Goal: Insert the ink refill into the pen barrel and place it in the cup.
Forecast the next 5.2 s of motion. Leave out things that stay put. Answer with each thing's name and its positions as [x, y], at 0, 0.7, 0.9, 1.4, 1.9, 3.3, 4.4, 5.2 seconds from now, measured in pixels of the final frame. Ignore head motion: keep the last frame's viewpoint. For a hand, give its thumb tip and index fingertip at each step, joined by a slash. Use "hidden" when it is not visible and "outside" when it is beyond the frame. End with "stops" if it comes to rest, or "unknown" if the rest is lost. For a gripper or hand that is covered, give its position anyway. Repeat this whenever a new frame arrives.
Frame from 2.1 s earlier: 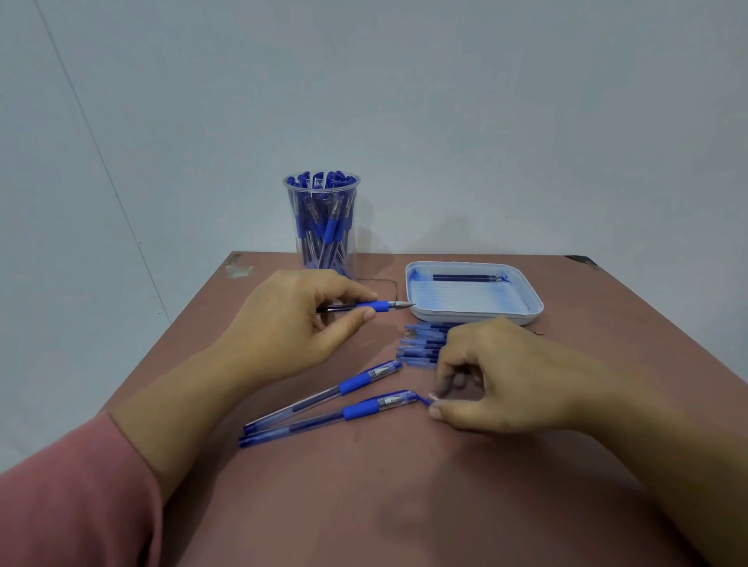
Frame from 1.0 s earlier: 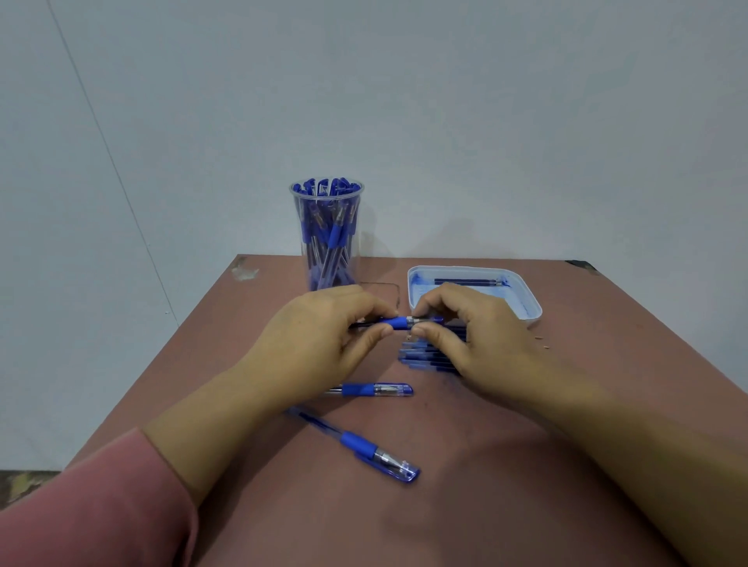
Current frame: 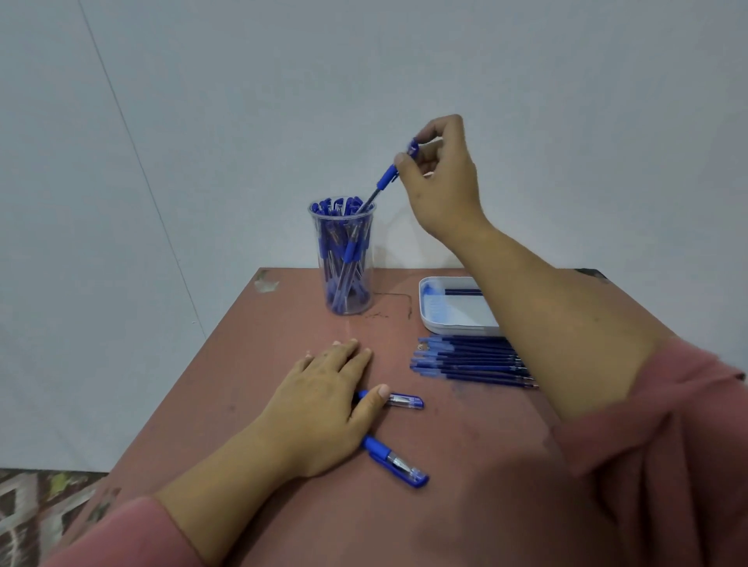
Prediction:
blue gel pen: [370, 444] [370, 444] [370, 444] [377, 432] [408, 360] [373, 344] [383, 351] [384, 344]
clear blue pen cap: [408, 471] [408, 471] [408, 471] [430, 437] [460, 351] [427, 340] [441, 391] [441, 391]
silver pen tip cone: hidden hidden hidden hidden hidden [410, 340] [424, 349] [426, 342]
left hand: [381, 389]/[373, 340] [382, 387]/[374, 341] [385, 388]/[374, 343] [383, 379]/[371, 346] [403, 370]/[392, 321] [402, 342]/[416, 327] [405, 353]/[422, 337] [403, 345]/[415, 329]
right hand: [404, 156]/[421, 142] [392, 281]/[389, 279] [409, 366]/[409, 361] [403, 449]/[410, 436] [442, 361]/[443, 351] [436, 338]/[438, 333] [421, 354]/[420, 351] [423, 351]/[420, 332]

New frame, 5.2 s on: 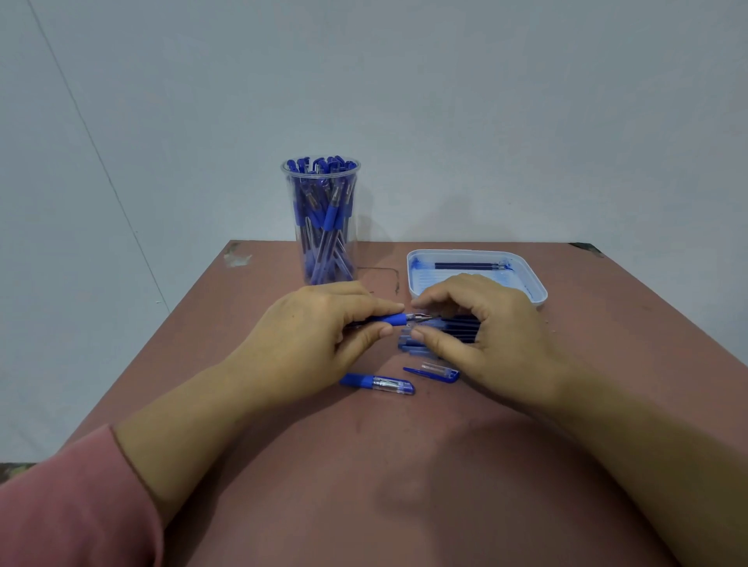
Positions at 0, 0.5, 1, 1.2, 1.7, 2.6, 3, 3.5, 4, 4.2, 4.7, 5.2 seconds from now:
blue gel pen: [369, 320] [368, 324] [365, 320] [365, 322] [338, 311] [350, 317] [357, 321] [347, 304] [342, 305] [342, 303] stops
silver pen tip cone: [418, 317] [418, 321] [419, 318] [418, 320] [408, 357] stops
blue ink refill: hidden hidden hidden hidden [394, 307] [428, 314] [439, 321] [456, 309] [469, 325] hidden hidden hidden
left hand: [393, 321]/[405, 303] [393, 326]/[409, 309] [391, 323]/[404, 306] [391, 323]/[402, 308] [365, 311]/[379, 294] [380, 319]/[395, 300] [380, 320]/[396, 306] [365, 305]/[378, 291] [363, 306]/[377, 292] [362, 304]/[374, 289] [355, 300]/[368, 286] [356, 301]/[369, 287]
right hand: [414, 327]/[411, 306] [416, 316]/[410, 320] [411, 328]/[405, 303] [417, 319]/[407, 317] [408, 352]/[395, 356] [415, 323]/[402, 299] [417, 324]/[395, 306] [445, 312]/[425, 305] [452, 330]/[441, 323] [457, 299]/[448, 294] [458, 273]/[447, 265] [457, 273]/[446, 270]

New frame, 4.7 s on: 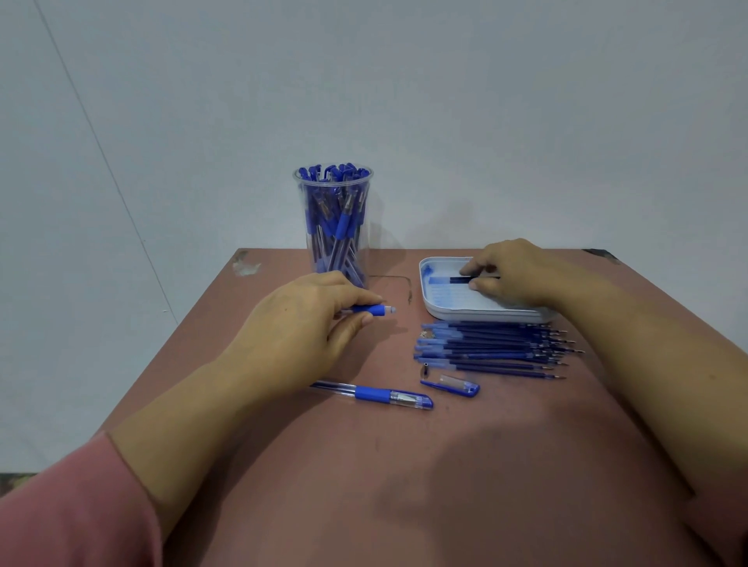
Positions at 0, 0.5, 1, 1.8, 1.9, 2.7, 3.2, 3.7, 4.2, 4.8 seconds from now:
blue gel pen: [349, 310] [352, 311] [349, 306] [360, 312] [359, 313] [366, 326] [362, 321] [361, 316] [348, 312] [346, 306]
silver pen tip cone: [424, 372] [424, 372] [424, 372] [424, 372] [424, 372] [424, 372] [424, 372] [424, 372] [424, 372] [421, 348]
blue ink refill: [471, 278] [476, 280] [484, 272] [481, 327] [479, 325] [466, 323] [441, 315] [420, 313] [406, 307] [403, 301]
left hand: [370, 310]/[382, 296] [371, 312]/[383, 297] [370, 309]/[381, 293] [385, 314]/[398, 295] [384, 314]/[397, 295] [395, 328]/[405, 312] [393, 322]/[404, 303] [390, 316]/[402, 298] [378, 312]/[391, 294] [375, 306]/[385, 290]
right hand: [471, 281]/[459, 272] [470, 281]/[459, 278] [463, 274]/[448, 269] [459, 328]/[445, 327] [459, 326]/[441, 314] [455, 319]/[429, 316] [444, 327]/[424, 296] [447, 319]/[442, 301] [425, 363]/[411, 351] [421, 344]/[414, 346]

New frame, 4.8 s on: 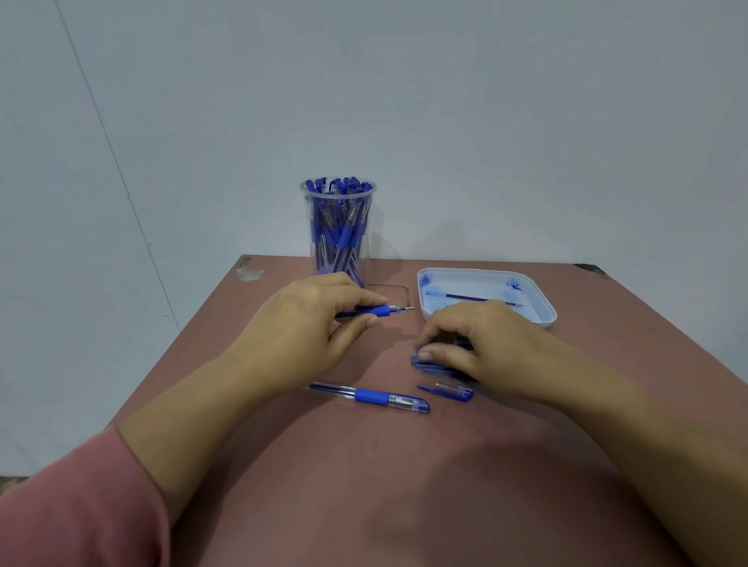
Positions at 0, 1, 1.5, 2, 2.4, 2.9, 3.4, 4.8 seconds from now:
blue gel pen: [348, 312] [366, 322] [369, 324] [382, 321] [381, 316] [378, 321] [353, 305] [385, 330]
clear blue pen cap: [449, 392] [449, 392] [449, 392] [449, 392] [449, 392] [449, 392] [444, 390] [439, 326]
silver pen tip cone: [418, 354] [420, 319] [423, 321] [418, 322] [423, 316] [422, 321] [406, 303] hidden
left hand: [376, 313]/[386, 298] [394, 322]/[405, 305] [395, 323]/[406, 306] [396, 319]/[403, 305] [392, 313]/[400, 297] [396, 318]/[403, 307] [375, 304]/[383, 288] [405, 325]/[411, 314]
right hand: [418, 350]/[412, 352] [419, 323]/[410, 315] [420, 328]/[415, 309] [416, 326]/[410, 321] [414, 326]/[409, 301] [414, 328]/[410, 317] [439, 396]/[447, 379] [422, 331]/[420, 323]

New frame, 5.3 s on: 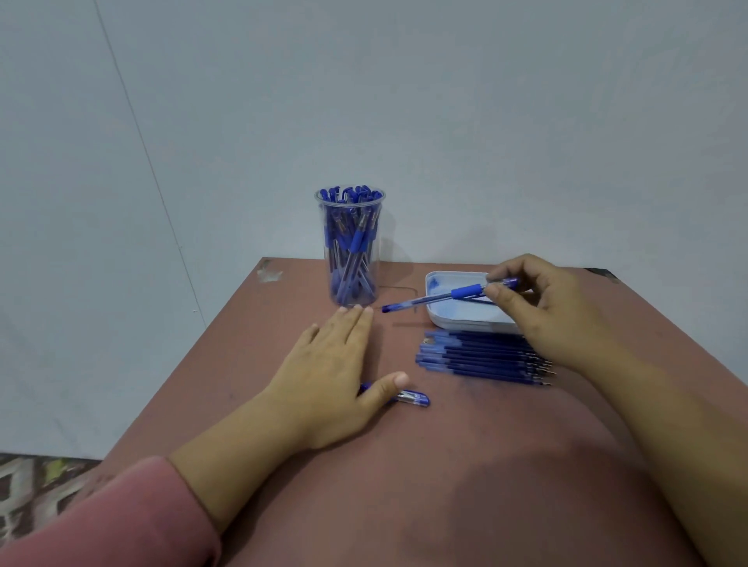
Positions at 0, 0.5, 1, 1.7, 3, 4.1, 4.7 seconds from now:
blue gel pen: [446, 296] [437, 177] [377, 162] hidden hidden hidden hidden
blue gel pen: [366, 387] [366, 387] [366, 387] [366, 387] [432, 327] [390, 327] [376, 325]
clear blue pen cap: [500, 285] [495, 161] [405, 123] hidden hidden hidden hidden
clear blue pen cap: [413, 397] [413, 397] [413, 397] [413, 397] [484, 304] [442, 323] [450, 318]
left hand: [404, 373]/[373, 304] [401, 383]/[376, 323] [401, 383]/[376, 322] [402, 385]/[377, 322] [401, 379]/[383, 325] [428, 336]/[427, 314] [404, 322]/[420, 313]
right hand: [483, 286]/[486, 285] [481, 157]/[484, 151] [404, 125]/[400, 107] [384, 190]/[371, 183] [485, 307]/[481, 301] [436, 323]/[428, 309] [455, 315]/[449, 314]

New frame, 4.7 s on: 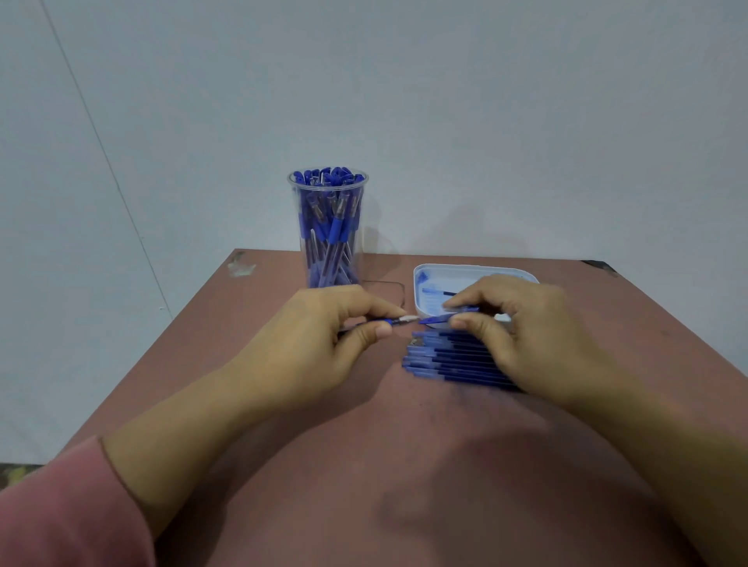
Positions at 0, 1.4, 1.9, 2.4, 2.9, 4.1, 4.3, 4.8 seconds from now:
blue gel pen: [356, 327] [366, 329] [370, 320] [366, 322] [369, 323] [347, 304] [346, 306] [352, 309]
clear blue pen cap: [441, 318] [422, 422] stops
silver pen tip cone: [408, 318] [420, 328] [411, 322] [413, 325] [416, 326] [406, 384] stops
blue ink refill: hidden hidden hidden hidden hidden [397, 306] [398, 306] [414, 313]
left hand: [388, 324]/[407, 313] [396, 333]/[407, 318] [391, 319]/[401, 311] [392, 322]/[400, 314] [397, 322]/[404, 315] [364, 308]/[374, 300] [366, 308]/[376, 301] [374, 311]/[381, 303]
right hand: [447, 315]/[440, 314] [410, 337]/[408, 321] [411, 325]/[400, 317] [410, 330]/[411, 321] [413, 325]/[406, 317] [403, 376]/[394, 383] [399, 370]/[386, 359] [437, 313]/[440, 316]

